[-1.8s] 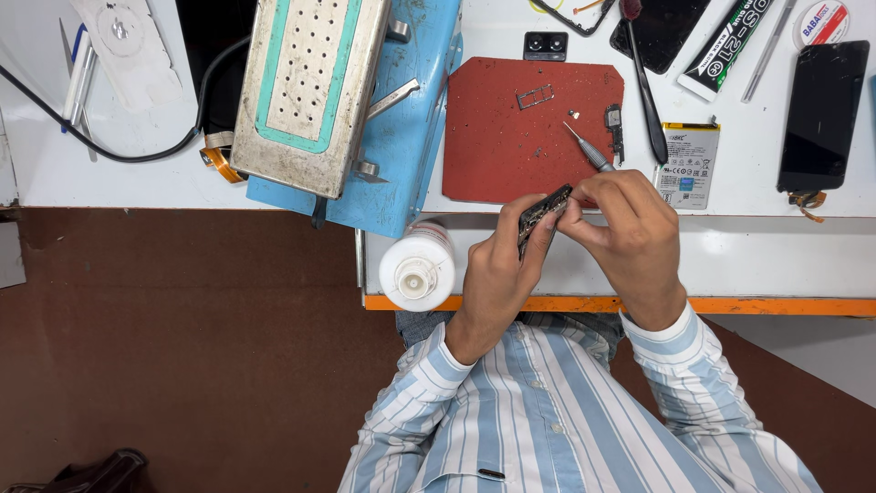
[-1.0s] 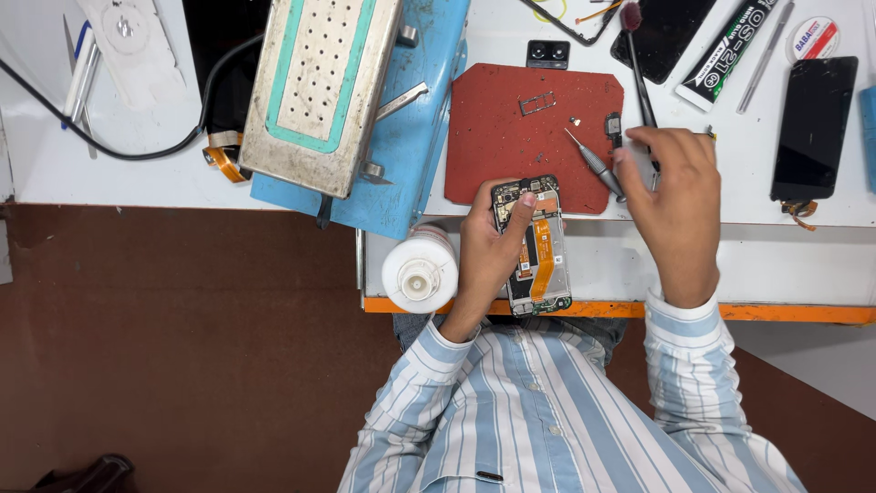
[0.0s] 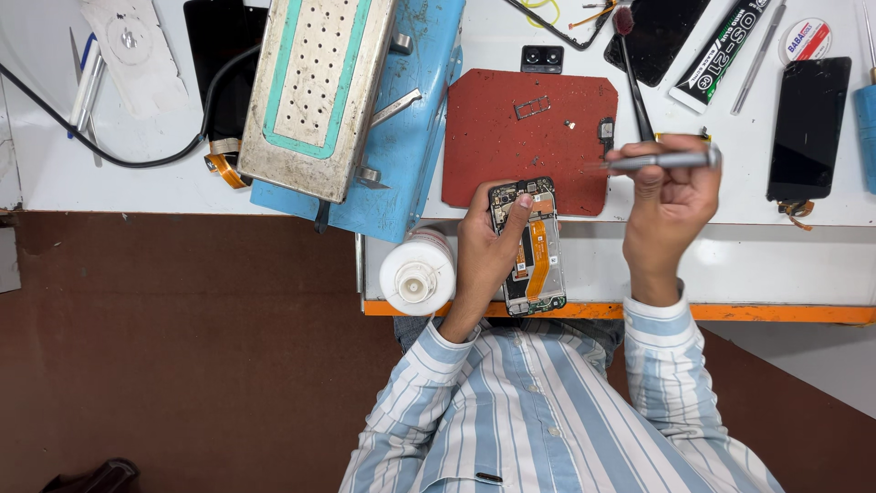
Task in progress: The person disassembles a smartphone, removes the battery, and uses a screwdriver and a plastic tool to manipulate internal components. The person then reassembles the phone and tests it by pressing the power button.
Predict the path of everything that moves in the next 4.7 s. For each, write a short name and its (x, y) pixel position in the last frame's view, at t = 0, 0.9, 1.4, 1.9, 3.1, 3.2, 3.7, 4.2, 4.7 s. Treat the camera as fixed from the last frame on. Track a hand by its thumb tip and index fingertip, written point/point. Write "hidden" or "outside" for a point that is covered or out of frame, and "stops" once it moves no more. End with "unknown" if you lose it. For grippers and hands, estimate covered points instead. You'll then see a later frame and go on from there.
gray precision screwdriver: (653, 162) (613, 164) (611, 166) (586, 179) (597, 180) (596, 185) (588, 188) (593, 188) (610, 191)
right hand: (647, 167)/(667, 138) (599, 170)/(644, 149) (598, 174)/(643, 152) (572, 194)/(603, 167) (579, 200)/(614, 168) (584, 197)/(617, 164) (581, 198)/(607, 176) (585, 196)/(619, 174) (585, 200)/(639, 183)

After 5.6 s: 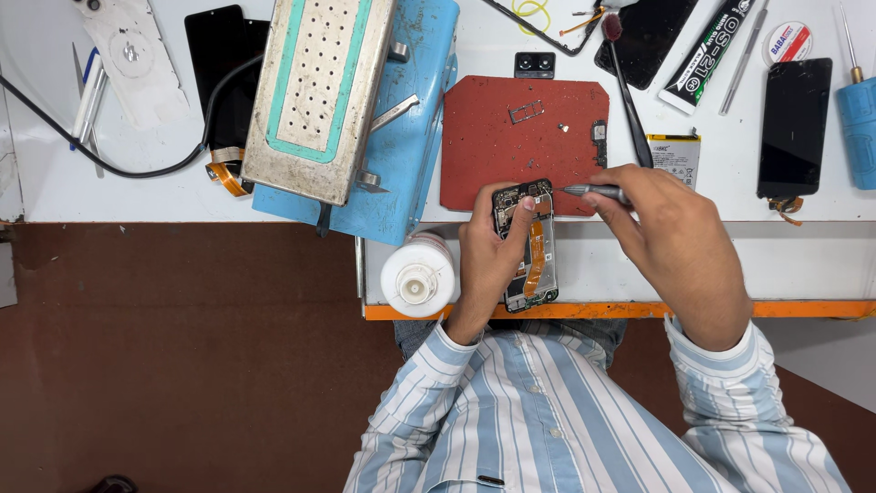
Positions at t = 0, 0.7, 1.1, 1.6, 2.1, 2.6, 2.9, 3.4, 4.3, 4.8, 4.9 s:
opened smartphone: (527, 245) (525, 247) (524, 249) (525, 248) (538, 260) (569, 237) (567, 238) (581, 242) (569, 237) stops
gray precision screwdriver: (600, 192) (582, 201) (601, 209) (606, 217) (759, 148) (765, 174) stops
white phone battery with yellow edge: (672, 164) (672, 164) (672, 164) (672, 164) (672, 164) (672, 164) (682, 191) (725, 214) (573, 263) stops
left hand: (530, 202)/(518, 195) (527, 206)/(517, 197) (526, 212)/(520, 201) (529, 211)/(521, 198) (535, 213)/(535, 207) (543, 215)/(552, 191) (540, 218)/(549, 199) (577, 260)/(568, 183) (551, 220)/(555, 184) (546, 221)/(546, 189) (548, 221)/(547, 191)
right hand: (589, 203)/(599, 185) (590, 209)/(584, 198) (580, 216)/(606, 214) (579, 213)/(593, 211) (749, 157)/(754, 132) (650, 221)/(701, 194) (662, 223)/(704, 186) (720, 251)/(763, 229) (569, 304)/(571, 280) stops

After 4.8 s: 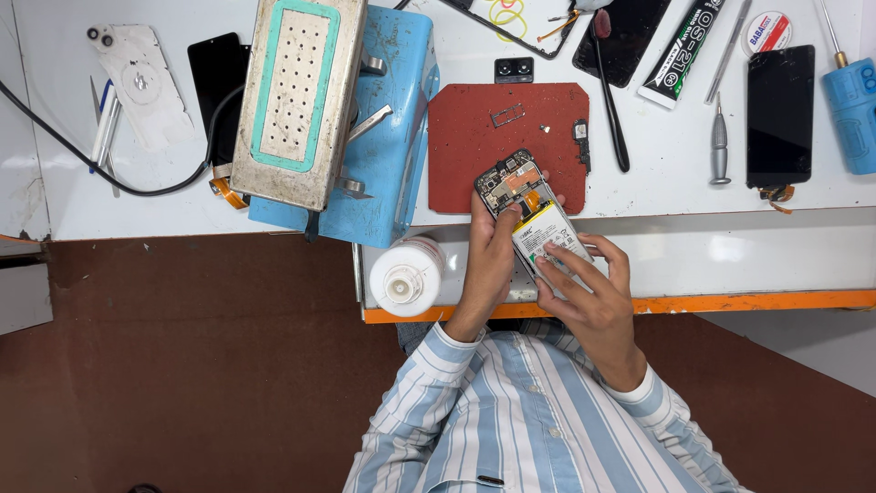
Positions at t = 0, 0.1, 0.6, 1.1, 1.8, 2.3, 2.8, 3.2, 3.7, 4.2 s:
opened smartphone: (535, 222) (536, 221) (530, 217) (534, 227) (550, 254) (553, 251) (559, 256) (559, 263) (547, 267) (540, 258)
white phone battery with yellow edge: (552, 246) (551, 246) (537, 229) (542, 243) (548, 274) (549, 275) (553, 279) (551, 284) (540, 289) (538, 276)
left hand: (515, 206)/(512, 176) (516, 206)/(514, 178) (532, 210)/(517, 174) (543, 223)/(532, 189) (556, 262)/(539, 221) (556, 267)/(544, 223) (558, 278)/(553, 233) (555, 287)/(554, 237) (550, 276)/(544, 229) (550, 253)/(540, 213)
right hand: (541, 284)/(538, 264) (540, 282)/(537, 260) (539, 263)/(531, 239) (550, 260)/(565, 231) (564, 249)/(570, 218) (571, 254)/(576, 220) (576, 260)/(581, 228) (576, 276)/(573, 249) (566, 268)/(565, 250) (567, 239)/(557, 223)

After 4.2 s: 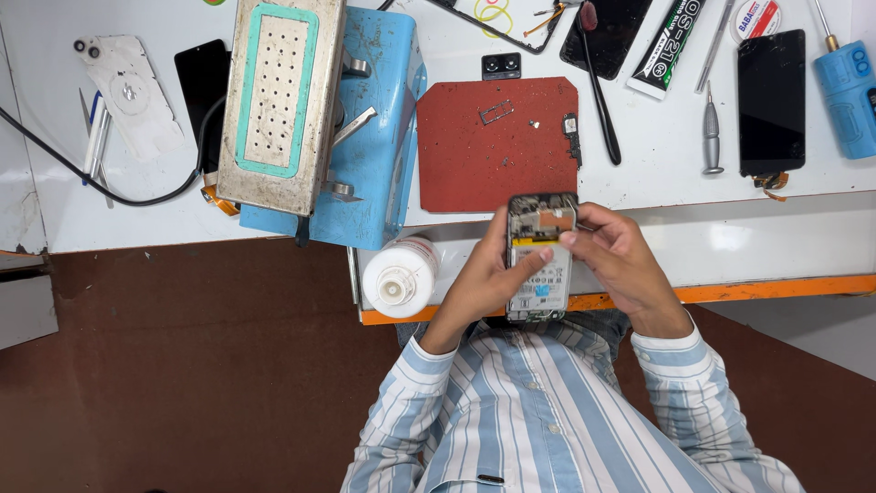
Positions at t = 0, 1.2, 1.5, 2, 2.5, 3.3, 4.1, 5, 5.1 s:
opened smartphone: (539, 257) (521, 226) (492, 238) (479, 254) (470, 244) (489, 229) (492, 204) stops
white phone battery with yellow edge: (538, 275) (529, 243) (501, 255) (487, 270) (479, 259) (497, 244) (505, 209) stops
black brush with reddish head: (598, 86) (598, 86) (598, 86) (591, 91) (585, 95) (575, 97) (578, 88) stops
small orange flex cable: (539, 26) (539, 26) (539, 26) (539, 26) (524, 19) (538, 11) (477, 232) hidden hidden
left hand: (549, 252)/(537, 212) (539, 224)/(543, 185) (503, 227)/(492, 193) (489, 245)/(480, 213) (481, 233)/(475, 203) (501, 219)/(494, 186) (437, 208)/(492, 169) (451, 206)/(491, 161) (452, 206)/(490, 161)
right hand: (566, 237)/(555, 221) (534, 265)/(531, 245) (555, 236)/(552, 225) (561, 23)/(558, 15) (546, 17)/(539, 8) (558, 11)/(551, 2) (487, 244)/(490, 219) (494, 236)/(482, 208) (494, 237)/(483, 208)

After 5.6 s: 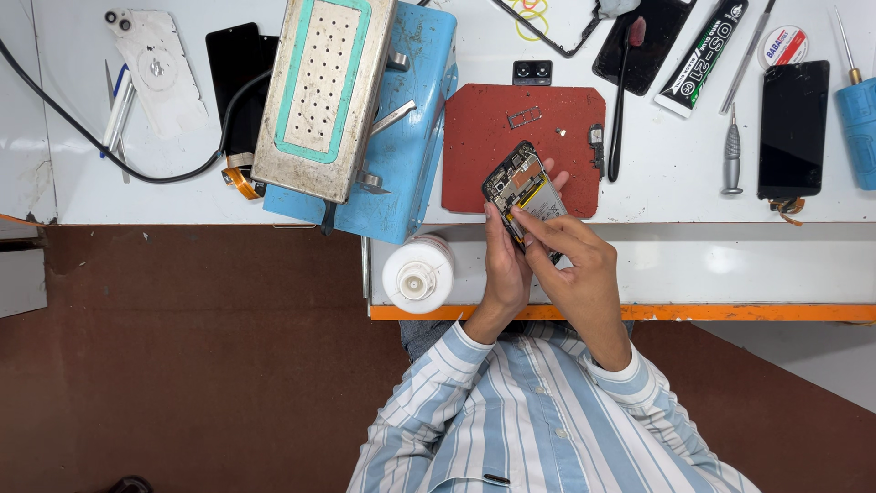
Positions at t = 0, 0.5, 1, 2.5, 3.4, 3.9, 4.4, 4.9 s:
opened smartphone: (528, 205) (532, 209) (544, 218) (564, 219) (573, 207) (572, 223) (571, 223) (575, 211)
white phone battery with yellow edge: (543, 211) (543, 219) (550, 236) hidden hidden (576, 250) hidden hidden
left hand: (490, 207)/(532, 167) (494, 214)/(529, 173) (509, 212)/(547, 184) (540, 233)/(567, 192) (551, 237)/(577, 190) (541, 226)/(575, 196) (551, 241)/(575, 195) (556, 251)/(575, 195)
right hand: (529, 241)/(520, 211) (533, 249)/(522, 219) (549, 252)/(539, 225) (562, 273)/(558, 238) (578, 276)/(573, 241) (571, 277)/(568, 234) (573, 286)/(569, 244) (577, 292)/(574, 251)

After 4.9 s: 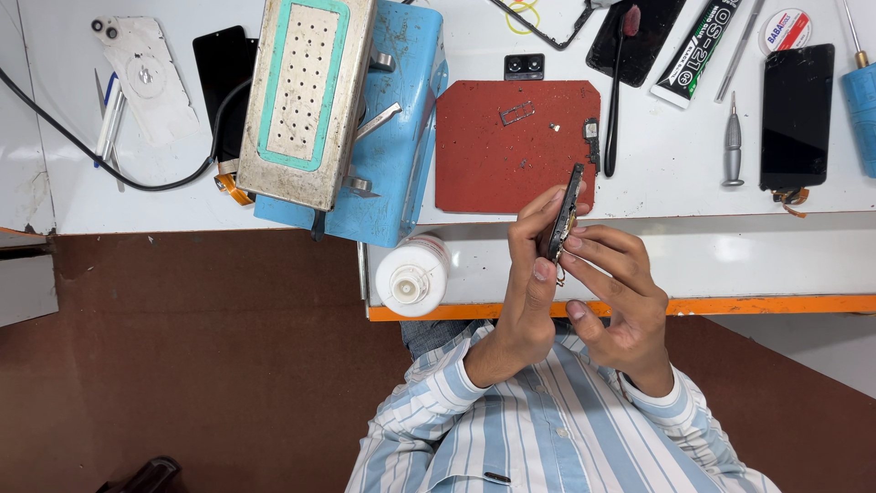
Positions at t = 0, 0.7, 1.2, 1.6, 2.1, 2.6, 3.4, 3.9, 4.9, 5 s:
opened smartphone: (563, 222) (572, 235) (582, 241) (588, 230) (591, 223) (562, 211) (573, 269) (569, 242) (563, 227) (564, 223)
white phone battery with yellow edge: hidden (576, 256) (587, 257) (582, 247) (576, 236) (571, 225) hidden hidden hidden hidden
left hand: (541, 265)/(562, 205) (538, 261)/(579, 214) (543, 269)/(587, 221) (554, 273)/(591, 219) (555, 258)/(592, 207) (524, 200)/(547, 161) (581, 277)/(576, 263) (571, 235)/(568, 223) (572, 219)/(566, 213) (572, 213)/(566, 209)
right hand: (566, 303)/(562, 261) (573, 307)/(570, 265) (570, 312)/(565, 277) (575, 311)/(572, 278) (579, 307)/(576, 267) (558, 266)/(588, 223) (623, 282)/(640, 268) (602, 229)/(591, 203) (600, 206)/(598, 200) (599, 200)/(599, 196)

